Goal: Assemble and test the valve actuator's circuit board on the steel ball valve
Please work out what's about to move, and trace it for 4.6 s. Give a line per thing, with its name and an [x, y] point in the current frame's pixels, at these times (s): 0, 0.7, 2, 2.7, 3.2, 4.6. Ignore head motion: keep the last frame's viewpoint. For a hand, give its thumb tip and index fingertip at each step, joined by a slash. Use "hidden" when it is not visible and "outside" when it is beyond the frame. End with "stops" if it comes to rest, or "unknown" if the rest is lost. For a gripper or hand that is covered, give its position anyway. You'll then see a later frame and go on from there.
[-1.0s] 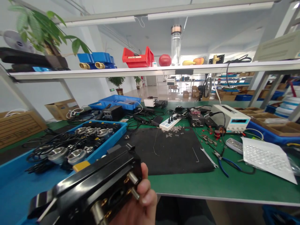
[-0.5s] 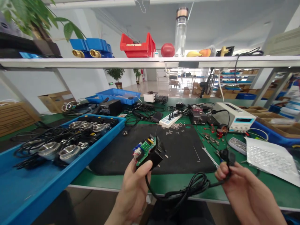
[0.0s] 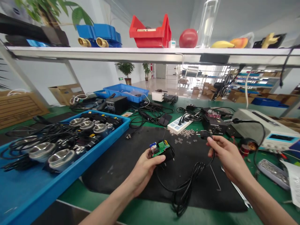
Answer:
black valve actuator with green circuit board: [162, 151] [145, 140] [151, 145] [170, 146] [171, 144] [164, 143]
black power plug with bundled cord: [206, 135] [185, 118] [196, 115] [197, 119] [197, 119] [178, 120]
left hand: [165, 154]/[165, 145] [146, 138]/[148, 140] [149, 152]/[145, 147] [162, 156]/[171, 144] [165, 151]/[165, 140] [166, 151]/[161, 136]
right hand: [208, 136]/[207, 139] [184, 118]/[189, 117] [195, 114]/[199, 114] [194, 119]/[198, 117] [195, 119]/[197, 117] [178, 120]/[180, 119]

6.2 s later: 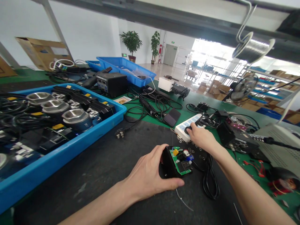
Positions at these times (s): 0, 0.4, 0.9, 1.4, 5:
black power plug with bundled cord: [188, 130] [188, 130] [189, 130] [195, 124] [211, 152]

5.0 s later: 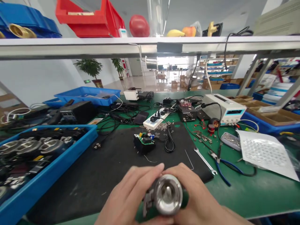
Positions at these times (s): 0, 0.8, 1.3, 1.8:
steel ball valve: [166, 195] [165, 161] [168, 159] [167, 158]
right hand: [164, 212]/[163, 181] [168, 175]/[168, 157] [170, 165]/[172, 162] [166, 162]/[173, 158]

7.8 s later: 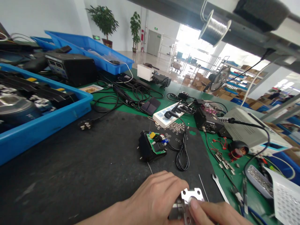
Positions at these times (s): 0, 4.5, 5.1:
steel ball valve: [188, 207] [193, 216] [192, 206]
left hand: [195, 220]/[189, 196] outside/[191, 209] [184, 217]/[206, 207]

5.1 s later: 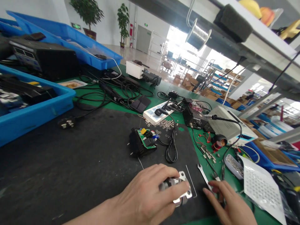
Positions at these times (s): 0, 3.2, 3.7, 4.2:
steel ball valve: [178, 189] [178, 201] [180, 203] [179, 199]
silver open-end wrench: [205, 178] hidden [210, 174] [212, 179]
left hand: [171, 199]/[189, 187] [186, 219]/[187, 189] outside/[185, 189] [188, 223]/[184, 178]

